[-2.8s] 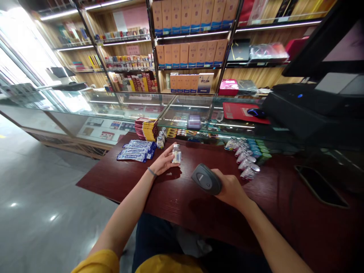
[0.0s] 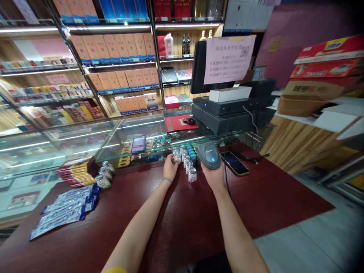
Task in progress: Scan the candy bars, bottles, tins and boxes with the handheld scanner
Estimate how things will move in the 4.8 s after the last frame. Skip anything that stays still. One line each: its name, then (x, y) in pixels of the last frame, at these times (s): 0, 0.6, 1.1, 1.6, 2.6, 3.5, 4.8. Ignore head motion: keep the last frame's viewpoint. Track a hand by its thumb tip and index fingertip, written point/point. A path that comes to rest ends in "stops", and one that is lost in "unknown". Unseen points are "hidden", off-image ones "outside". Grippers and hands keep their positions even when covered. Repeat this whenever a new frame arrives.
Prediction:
gray handheld barcode scanner: (209, 155) (202, 160) (176, 172) (166, 183) (157, 197) (165, 189) hidden
small silver-capped candy bottle: (102, 181) (102, 181) (102, 181) (103, 180) (130, 182) (124, 180) (178, 163)
left hand: (179, 162)/(176, 155) (137, 168)/(132, 163) (104, 181)/(91, 178) (109, 183)/(101, 175) (125, 183)/(129, 172) (121, 180)/(122, 174) (180, 168)/(177, 162)
right hand: (199, 162)/(206, 155) (191, 167)/(197, 162) (169, 181)/(174, 170) (165, 192)/(166, 178) (166, 203)/(158, 194) (169, 193)/(163, 182) unknown

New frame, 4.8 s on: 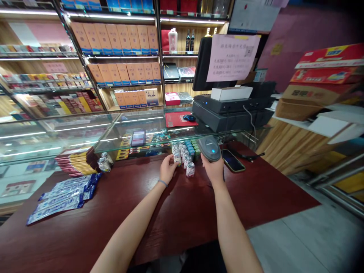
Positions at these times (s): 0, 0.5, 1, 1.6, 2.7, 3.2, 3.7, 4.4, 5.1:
gray handheld barcode scanner: hidden (209, 149) (208, 150) (178, 159) (161, 174) (155, 185) (157, 184) (159, 181) (203, 151)
small silver-capped candy bottle: (104, 165) (104, 165) (104, 165) (101, 167) (121, 169) (133, 173) (132, 174) (131, 172) (169, 164)
left hand: (179, 162)/(176, 156) (179, 163)/(176, 156) (166, 164)/(158, 155) (107, 168)/(96, 164) (114, 166)/(110, 161) (129, 169)/(134, 166) (126, 168)/(133, 167) (130, 171)/(131, 165) (172, 168)/(168, 157)

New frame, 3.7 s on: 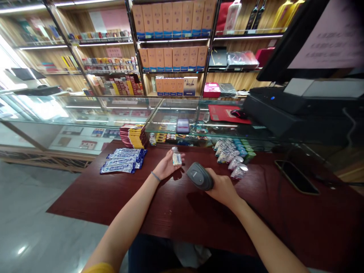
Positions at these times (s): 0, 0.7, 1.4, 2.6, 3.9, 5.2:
gray handheld barcode scanner: (202, 175) (207, 174) (272, 156) (271, 154) (222, 149) (203, 161)
small silver-capped candy bottle: (176, 158) (177, 156) (216, 159) (223, 161) hidden (222, 159)
small silver-capped candy bottle: (152, 139) (152, 139) (152, 139) (152, 139) (153, 139) (170, 146)
left hand: (174, 151)/(178, 151) (178, 155)/(177, 150) (221, 164)/(216, 152) (228, 169)/(223, 157) (158, 143)/(151, 133) (165, 144)/(163, 137)

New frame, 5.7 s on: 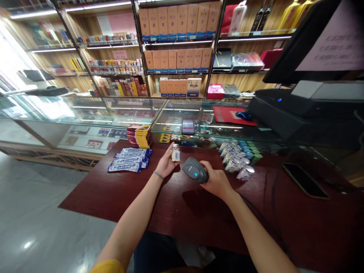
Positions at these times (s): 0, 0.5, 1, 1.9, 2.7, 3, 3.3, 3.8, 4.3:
gray handheld barcode scanner: (217, 160) (227, 159) (236, 157) (280, 170) (279, 171) (289, 167) (293, 160) (228, 154) (204, 164)
small silver-capped candy bottle: (176, 153) (176, 152) (192, 153) (241, 172) (240, 172) (241, 172) (246, 179) hidden hidden
left hand: (174, 150)/(174, 143) (172, 148)/(173, 144) (189, 151)/(186, 148) (237, 174)/(231, 164) (238, 177)/(232, 168) (240, 177)/(230, 164) (214, 158)/(207, 149) (153, 150)/(149, 145) (136, 161)/(136, 153)

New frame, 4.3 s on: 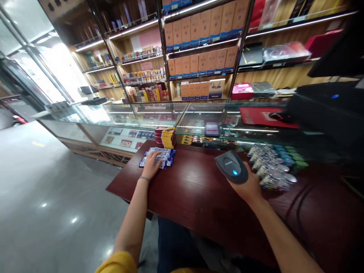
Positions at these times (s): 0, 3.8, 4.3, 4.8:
gray handheld barcode scanner: (231, 167) hidden (264, 164) (234, 167)
blue and white candy bar: (151, 163) (246, 166) (228, 162) (228, 162)
left hand: (162, 159)/(163, 152) (234, 169)/(241, 167) (205, 145)/(207, 138) (170, 136)/(170, 127)

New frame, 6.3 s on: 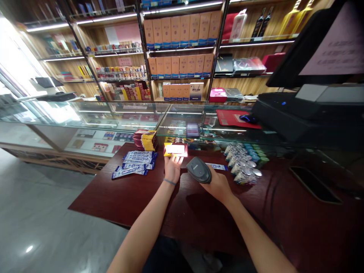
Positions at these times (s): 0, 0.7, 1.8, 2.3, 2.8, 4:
gray handheld barcode scanner: (199, 170) (209, 162) (273, 158) (272, 157) hidden (212, 165)
yellow and maroon candy box: (176, 149) (178, 147) (213, 153) (217, 153) (215, 153) hidden
yellow and maroon candy box: (144, 133) (144, 133) (144, 133) (144, 133) (144, 133) (165, 140)
left hand: (173, 152)/(172, 148) (177, 152)/(175, 150) (214, 158)/(218, 158) (217, 159)/(220, 156) (175, 142)/(177, 137) (162, 142)/(162, 140)
right hand: (201, 179)/(201, 167) (208, 171)/(212, 164) (255, 156)/(253, 163) (255, 156)/(257, 164) unknown

